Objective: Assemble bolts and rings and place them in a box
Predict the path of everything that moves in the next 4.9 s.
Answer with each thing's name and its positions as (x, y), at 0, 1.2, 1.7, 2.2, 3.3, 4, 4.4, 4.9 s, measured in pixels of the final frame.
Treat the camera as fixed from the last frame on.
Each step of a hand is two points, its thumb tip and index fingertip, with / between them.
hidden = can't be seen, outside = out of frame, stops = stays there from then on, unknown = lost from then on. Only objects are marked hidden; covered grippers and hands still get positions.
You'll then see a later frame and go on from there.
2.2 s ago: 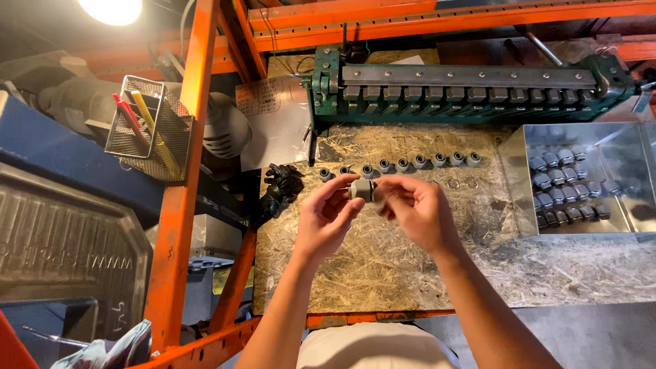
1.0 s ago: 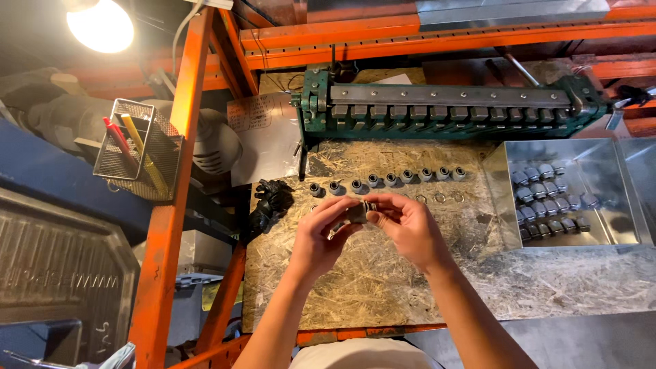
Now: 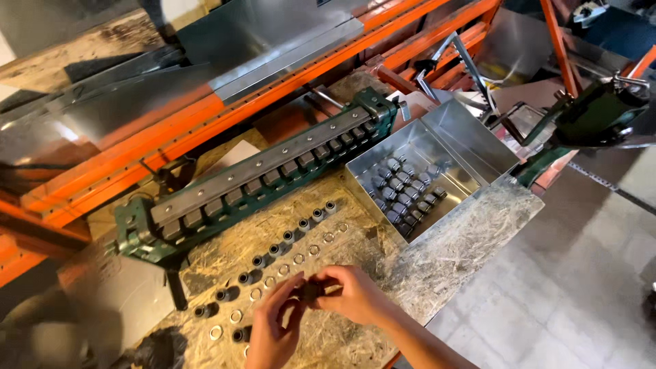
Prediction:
grey hex bolt fitting: (311, 291) hidden hidden hidden (394, 187) stops
grey hex bolt fitting: (240, 335) (240, 335) (240, 335) (240, 335) (240, 335) (250, 350) outside outside
right hand: (314, 304)/(311, 291) (418, 170)/(422, 167) (419, 167)/(423, 168) (326, 284)/(323, 276) (282, 346)/(277, 340) (263, 358)/(256, 333) (259, 355)/(258, 340) outside/(262, 354)

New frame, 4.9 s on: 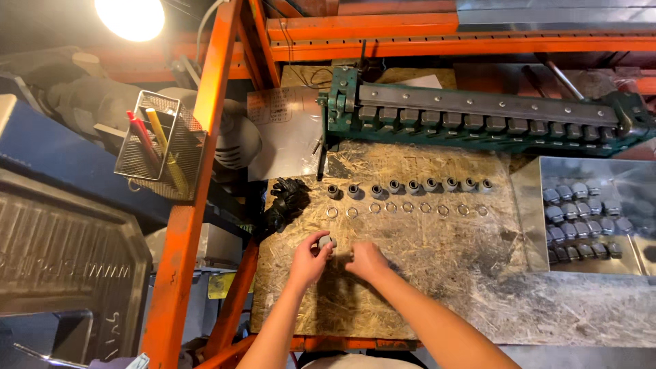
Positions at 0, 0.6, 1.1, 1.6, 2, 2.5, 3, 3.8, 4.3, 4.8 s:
grey hex bolt fitting: (327, 243) (372, 216) (372, 224) (373, 228) (373, 225) (373, 220) (373, 220) (374, 222) (377, 223) (377, 226)
thin metal ring nut: (359, 238) (393, 217) (388, 227) (386, 229) (387, 227) (387, 219) (387, 220) (390, 223) stops
left hand: (331, 244)/(329, 232) (381, 231)/(375, 203) (386, 236)/(382, 210) (384, 246)/(381, 213) (385, 242)/(383, 212) (383, 238)/(378, 207) (387, 236)/(380, 207) (387, 237)/(381, 208) (392, 242)/(387, 212) (391, 242)/(386, 213)
right hand: (347, 264)/(355, 256) (391, 231)/(392, 204) (389, 244)/(385, 222) (390, 231)/(384, 214) (391, 225)/(383, 221) (389, 222)/(383, 204) (417, 201)/(389, 205) (408, 214)/(394, 195) (396, 226)/(388, 212) (398, 227)/(386, 211)

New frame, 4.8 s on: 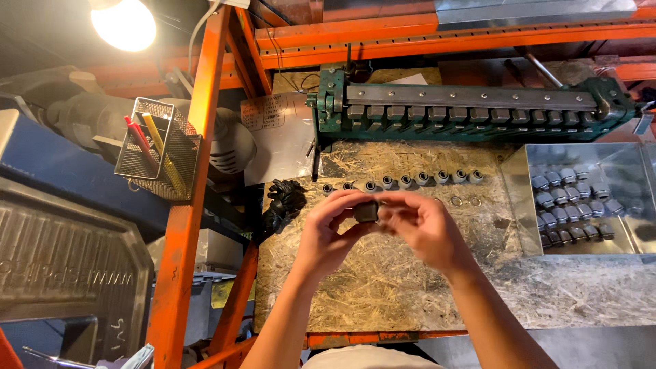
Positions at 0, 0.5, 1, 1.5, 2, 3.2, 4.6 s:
grey hex bolt fitting: (366, 212) (371, 214) (380, 212) (376, 216) (376, 210) (549, 234) (621, 227)
thin metal ring nut: (378, 211) (383, 214) (393, 212) (386, 214) (387, 209) (562, 240) hidden
left hand: (380, 226)/(373, 198) (385, 226)/(379, 198) (393, 225)/(387, 197) (387, 226)/(384, 203) (384, 226)/(374, 196) (517, 243)/(527, 227) (456, 265)/(458, 261)
right hand: (386, 212)/(374, 198) (384, 209)/(380, 194) (392, 205)/(386, 198) (389, 206)/(383, 205) (385, 212)/(383, 198) (560, 241)/(555, 222) (610, 239)/(606, 238)

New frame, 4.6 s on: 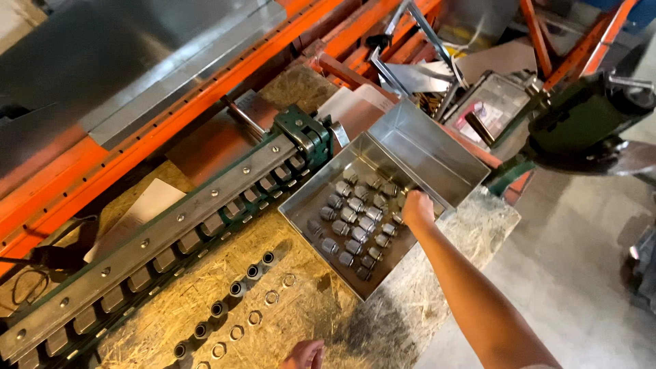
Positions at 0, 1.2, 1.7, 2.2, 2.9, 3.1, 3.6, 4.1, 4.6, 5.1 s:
grey hex bolt fitting: (412, 191) hidden hidden hidden hidden hidden hidden hidden (380, 261) (380, 261)
left hand: (321, 350)/(323, 338) outside outside outside outside outside outside outside outside outside
right hand: (412, 207)/(410, 206) outside outside outside outside outside outside outside outside outside

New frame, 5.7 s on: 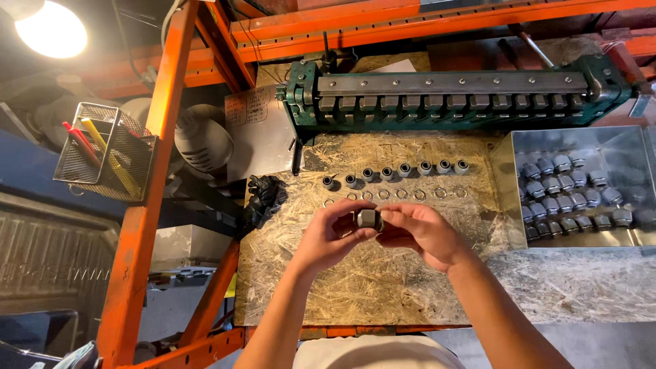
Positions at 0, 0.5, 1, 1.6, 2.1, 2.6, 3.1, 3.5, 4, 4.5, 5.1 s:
grey hex bolt fitting: (367, 219) (360, 212) (360, 213) (359, 211) (355, 210) (354, 209) (357, 214) (355, 213) (359, 219) stops
thin metal ring nut: (380, 219) (373, 213) (373, 213) (371, 211) (367, 210) (365, 209) (367, 215) stops
left hand: (376, 234)/(375, 206) (369, 226)/(365, 197) (369, 227)/(365, 197) (368, 226)/(364, 195) (365, 225)/(360, 194) (365, 224)/(359, 192) (366, 229)/(362, 197) (365, 230)/(361, 197) (368, 235)/(365, 199) stops
right hand: (384, 217)/(376, 214) (377, 228)/(375, 204) (384, 205)/(378, 189) (392, 194)/(381, 180) (393, 195)/(377, 182) (389, 201)/(375, 184) (378, 207)/(374, 189) (373, 210)/(370, 189) (377, 211)/(375, 191) (375, 220)/(374, 199) (375, 218)/(371, 206)

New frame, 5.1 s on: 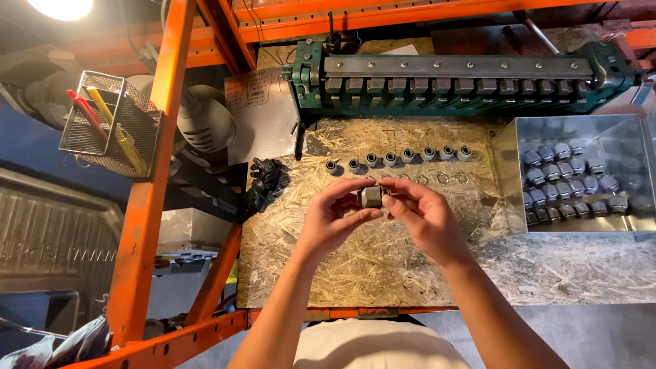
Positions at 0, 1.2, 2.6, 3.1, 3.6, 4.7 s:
grey hex bolt fitting: (372, 197) (393, 201) (619, 148) (585, 151) (595, 147) (595, 147)
thin metal ring nut: (383, 196) (405, 202) hidden hidden hidden hidden
left hand: (382, 216)/(376, 181) (403, 214)/(400, 191) (446, 261)/(452, 249) unknown
right hand: (387, 199)/(382, 188) (406, 202)/(402, 188) (604, 149)/(609, 150) (582, 152)/(589, 155) (605, 147)/(609, 143) (355, 221)/(346, 212)

